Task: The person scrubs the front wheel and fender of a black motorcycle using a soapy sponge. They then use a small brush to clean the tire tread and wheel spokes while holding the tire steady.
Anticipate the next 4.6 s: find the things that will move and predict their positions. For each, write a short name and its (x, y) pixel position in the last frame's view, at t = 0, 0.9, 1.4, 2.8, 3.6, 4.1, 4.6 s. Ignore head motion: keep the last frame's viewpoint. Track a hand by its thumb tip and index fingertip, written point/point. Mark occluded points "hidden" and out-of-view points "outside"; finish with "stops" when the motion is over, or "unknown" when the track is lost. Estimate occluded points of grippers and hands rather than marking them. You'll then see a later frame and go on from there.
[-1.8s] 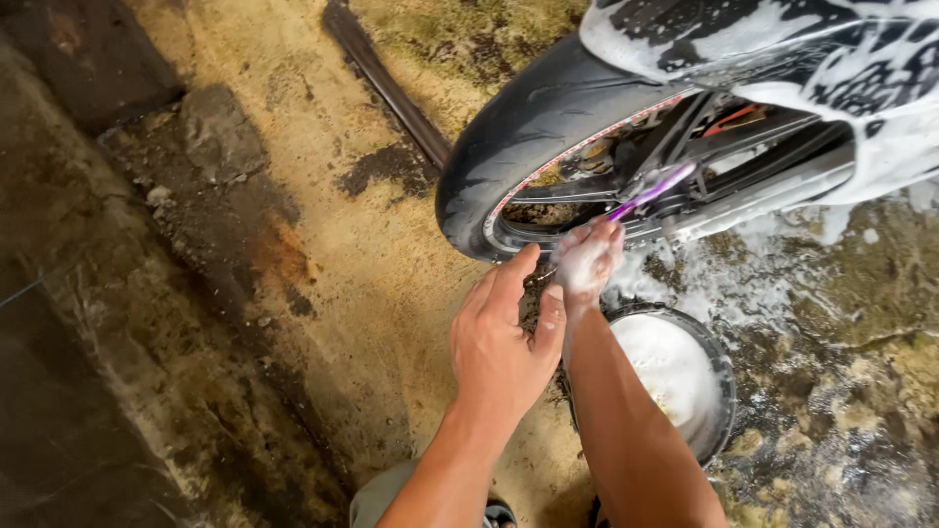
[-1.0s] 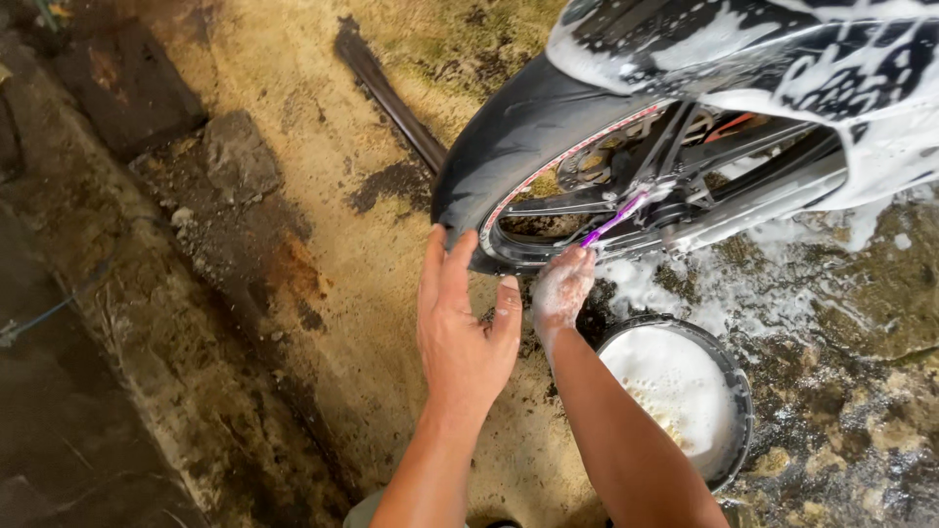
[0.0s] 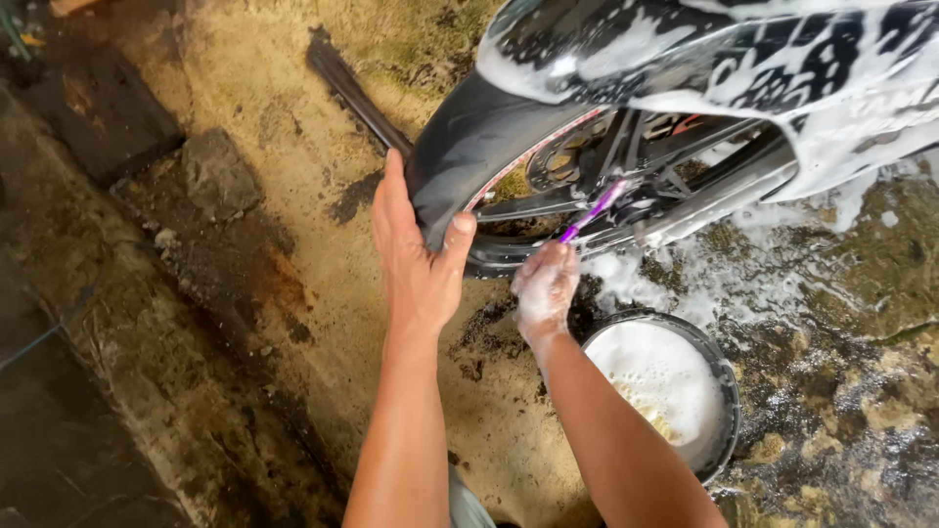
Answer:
purple toothbrush: (590, 214) (627, 223) (617, 236) (638, 344) (649, 386) (669, 364) (633, 391)
left hand: (462, 209)/(389, 150) (540, 278)/(440, 229) (540, 272)/(441, 227) (527, 286)/(445, 229) (511, 271)/(430, 219) (515, 271)/(433, 215) (489, 261)/(432, 209)
right hand: (571, 242)/(543, 252) (589, 256)/(556, 266) (585, 261)/(550, 270) (618, 398)/(625, 379) (661, 414)/(664, 407) (693, 396)/(678, 386) (658, 411)/(641, 399)

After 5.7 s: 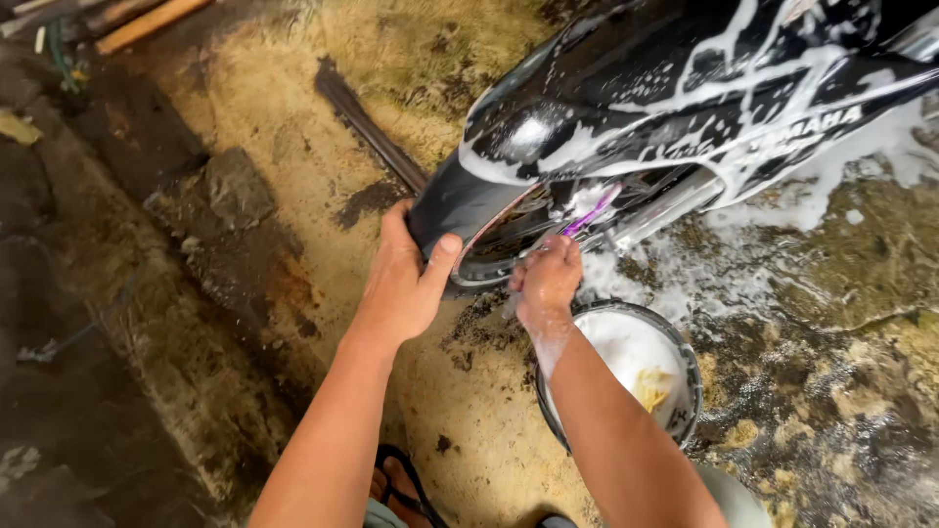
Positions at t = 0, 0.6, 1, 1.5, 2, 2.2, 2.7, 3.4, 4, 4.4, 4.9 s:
purple toothbrush: (585, 219) (580, 225) (569, 229) (547, 239) (565, 244) (574, 235) (557, 242) (603, 372) (519, 280) (567, 240) (563, 259)
left hand: (456, 234)/(418, 207) (459, 232)/(417, 199) (457, 227)/(416, 194) (455, 222)/(414, 196) (457, 228)/(417, 205) (460, 231)/(416, 208) (461, 232)/(417, 210) (475, 229)/(421, 214) (475, 231)/(419, 215) (474, 230)/(418, 215) (464, 222)/(413, 209)
right hand: (561, 245)/(548, 248) (551, 247)/(531, 250) (538, 247)/(515, 256) (530, 268)/(510, 280) (578, 271)/(591, 289) (578, 289)/(583, 295) (567, 291)/(571, 292) (619, 407)/(610, 403) (549, 299)/(551, 303) (567, 279)/(591, 293) (556, 293)/(550, 300)

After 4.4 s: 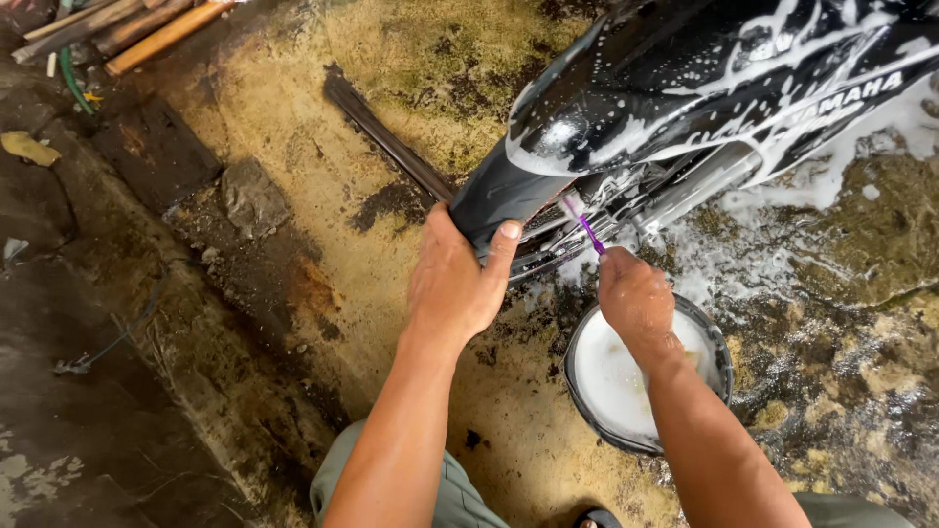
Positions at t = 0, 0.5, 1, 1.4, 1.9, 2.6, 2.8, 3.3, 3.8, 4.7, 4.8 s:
purple toothbrush: (588, 230) (585, 249) (593, 241) (549, 261) (505, 266) (566, 252) (569, 257) (555, 259) (558, 238) (576, 202) (566, 227)
left hand: (510, 219)/(447, 210) (499, 212)/(440, 204) (501, 211)/(441, 201) (497, 208)/(440, 199) (504, 213)/(445, 196) (496, 211)/(440, 200) (499, 208)/(442, 197) (500, 204)/(443, 195) (498, 211)/(441, 201) stops
right hand: (591, 268)/(617, 282) (581, 283)/(574, 291) (590, 277)/(604, 281) (548, 288)/(537, 306) (494, 277)/(473, 290) (573, 263)/(555, 268) (570, 260)/(557, 264) (566, 267)/(547, 275) (591, 266)/(598, 284) (567, 223)/(559, 222) (564, 240)/(555, 238)

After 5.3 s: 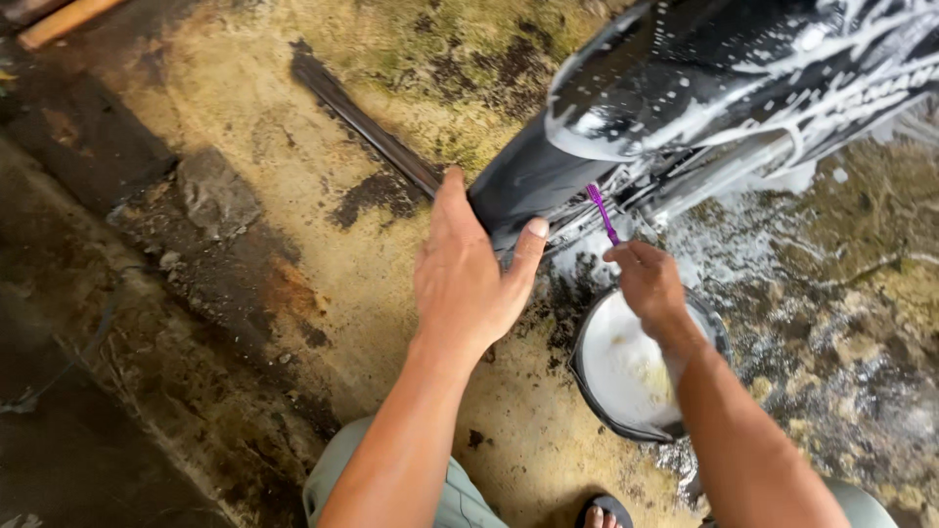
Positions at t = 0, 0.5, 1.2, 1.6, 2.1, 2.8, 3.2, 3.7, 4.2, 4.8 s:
purple toothbrush: (606, 219) (636, 338) (662, 204) (689, 155) (699, 140) (643, 172) (662, 180) (682, 170) (671, 142) (665, 164)
left hand: (543, 216)/(460, 176) (568, 215)/(465, 177) (572, 203)/(468, 173) (560, 202)/(464, 170) (545, 196)/(457, 161) (535, 208)/(461, 161) (523, 196)/(455, 151) stops
right hand: (614, 252)/(602, 255) (647, 363)/(645, 364) (667, 243)/(657, 212) (684, 206)/(671, 182) (683, 188)/(680, 152) (635, 194)/(635, 163) (642, 206)/(659, 171) (659, 195)/(682, 168) (670, 158)/(682, 146) (655, 183)/(669, 146)

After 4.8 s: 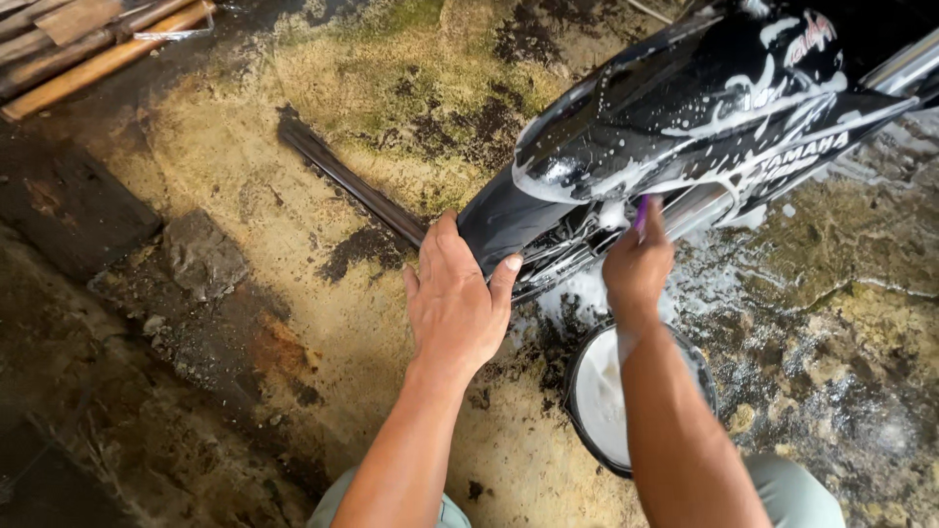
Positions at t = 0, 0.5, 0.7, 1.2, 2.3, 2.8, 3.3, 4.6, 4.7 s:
purple toothbrush: (641, 217) (611, 229) (633, 224) (634, 232) (636, 254) (622, 227) (611, 234) (615, 266) (605, 252)
left hand: (515, 255)/(452, 213) (514, 255)/(452, 212) (515, 248)/(452, 211) (515, 251)/(453, 214) (526, 260)/(459, 223) (525, 260)/(459, 222) (525, 262)/(455, 225) (520, 249)/(448, 234) (518, 252)/(448, 238)
right hand: (634, 235)/(643, 201) (616, 259)/(606, 227) (650, 256)/(639, 216) (647, 284)/(625, 241) (673, 289)/(653, 262) (641, 265)/(621, 234) (633, 266)/(617, 243) (633, 304)/(612, 280) (625, 287)/(606, 261)

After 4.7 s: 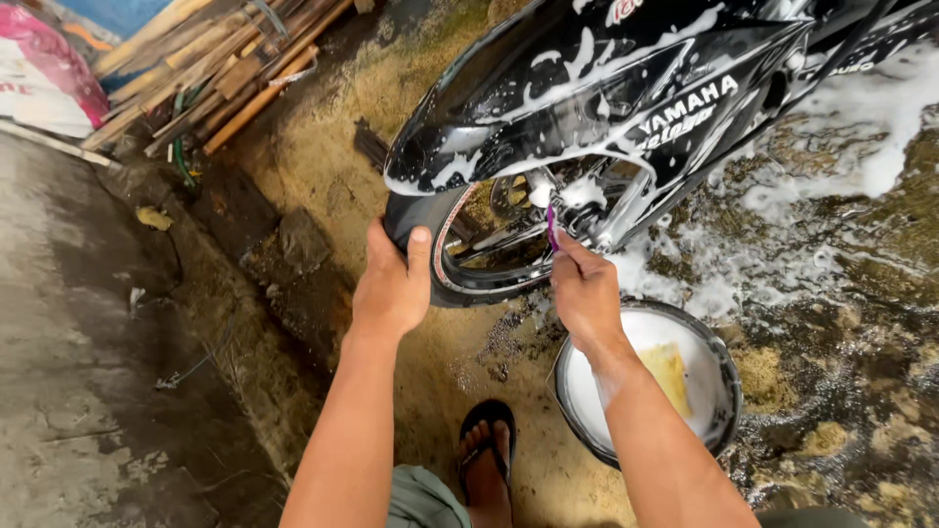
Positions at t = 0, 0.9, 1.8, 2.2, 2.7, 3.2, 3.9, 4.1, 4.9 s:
purple toothbrush: (552, 230) (556, 201) (552, 207) (563, 198) (565, 203) (611, 201) (549, 235) (565, 215) (566, 246)
left hand: (420, 230)/(387, 221) (420, 223)/(386, 220) (420, 222)/(387, 217) (420, 220)/(387, 217) (425, 228)/(390, 224) (431, 251)/(398, 245) (424, 252)/(402, 255) (425, 253)/(401, 246) (426, 255)/(400, 246)
right hand: (567, 265)/(562, 240) (558, 237)/(558, 208) (544, 251)/(552, 228) (577, 236)/(566, 214) (577, 237)/(569, 213) (608, 243)/(602, 220) (563, 259)/(555, 232) (565, 275)/(559, 249) (573, 278)/(577, 275)

